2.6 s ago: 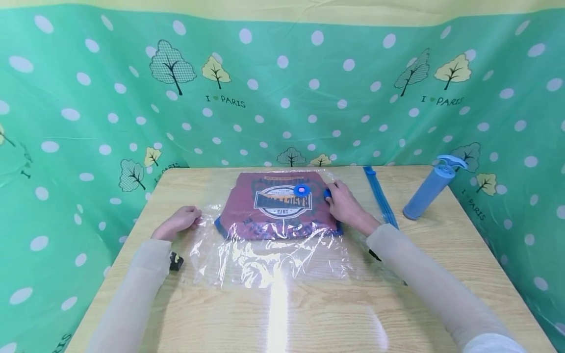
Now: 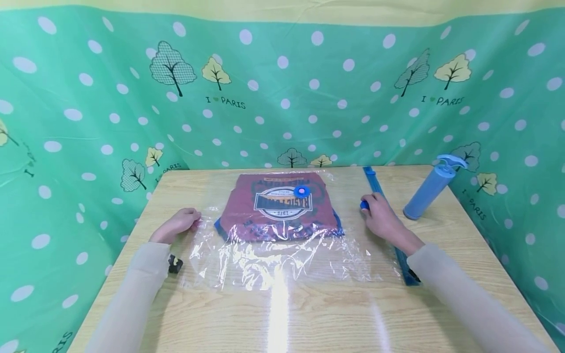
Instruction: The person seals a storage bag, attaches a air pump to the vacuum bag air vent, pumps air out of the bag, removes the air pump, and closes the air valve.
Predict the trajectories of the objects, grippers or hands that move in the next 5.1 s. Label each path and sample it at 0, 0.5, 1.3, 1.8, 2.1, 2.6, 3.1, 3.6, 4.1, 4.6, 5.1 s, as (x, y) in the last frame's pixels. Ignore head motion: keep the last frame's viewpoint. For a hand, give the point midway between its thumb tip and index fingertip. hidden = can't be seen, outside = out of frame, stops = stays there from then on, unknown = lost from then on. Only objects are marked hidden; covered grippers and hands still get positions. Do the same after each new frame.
round blue valve cap: (365, 205) (374, 209) (389, 213) (398, 216) (402, 218) (408, 221) (417, 230) (421, 234) stops
right hand: (362, 204) (370, 208) (386, 212) (395, 215) (399, 216) (405, 219) (413, 228) (416, 236) (417, 228) (427, 202) (429, 190)

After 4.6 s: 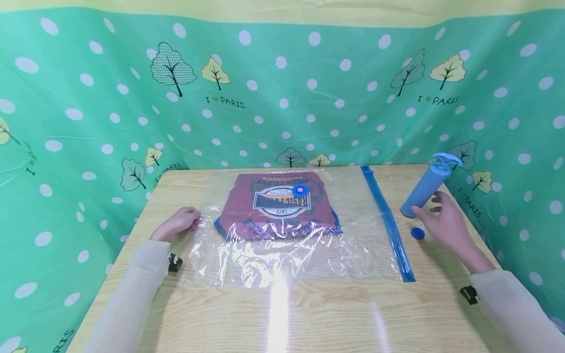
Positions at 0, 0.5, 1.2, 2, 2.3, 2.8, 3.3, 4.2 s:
blue hand air pump: (428, 186) (428, 186) (424, 184) (414, 176) (404, 173) (381, 169) (359, 169) (329, 165)
right hand: (423, 200) (425, 188) (422, 185) (410, 175) (400, 173) (376, 169) (353, 170) (323, 166)

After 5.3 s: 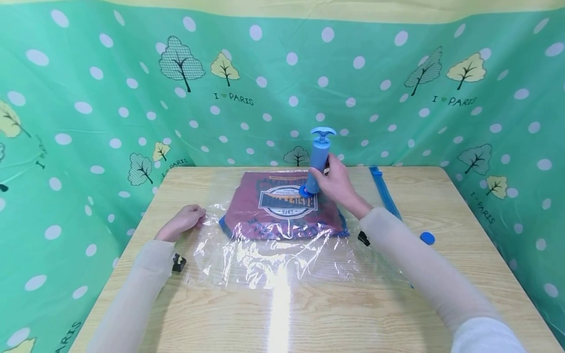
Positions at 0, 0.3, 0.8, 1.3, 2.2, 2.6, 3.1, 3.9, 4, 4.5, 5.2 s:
left hand: (199, 216) (198, 215) (193, 201) (236, 180) (305, 179) (306, 177) stops
right hand: (312, 162) (310, 162) (306, 162) (305, 162) (305, 158) (305, 157) (310, 143) stops

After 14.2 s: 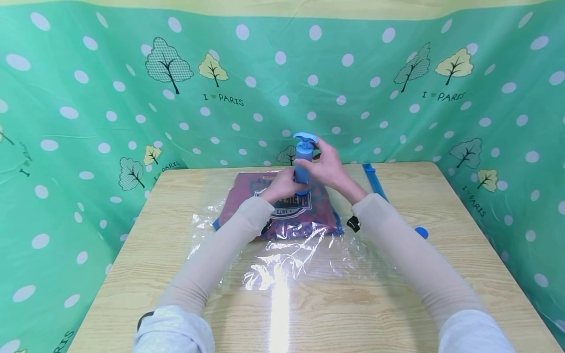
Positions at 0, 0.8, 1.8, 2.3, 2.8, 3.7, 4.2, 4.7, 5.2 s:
right hand: (296, 148) (298, 149) (296, 133) (304, 66) (297, 97) (302, 67) (297, 135) (301, 72) (296, 119)

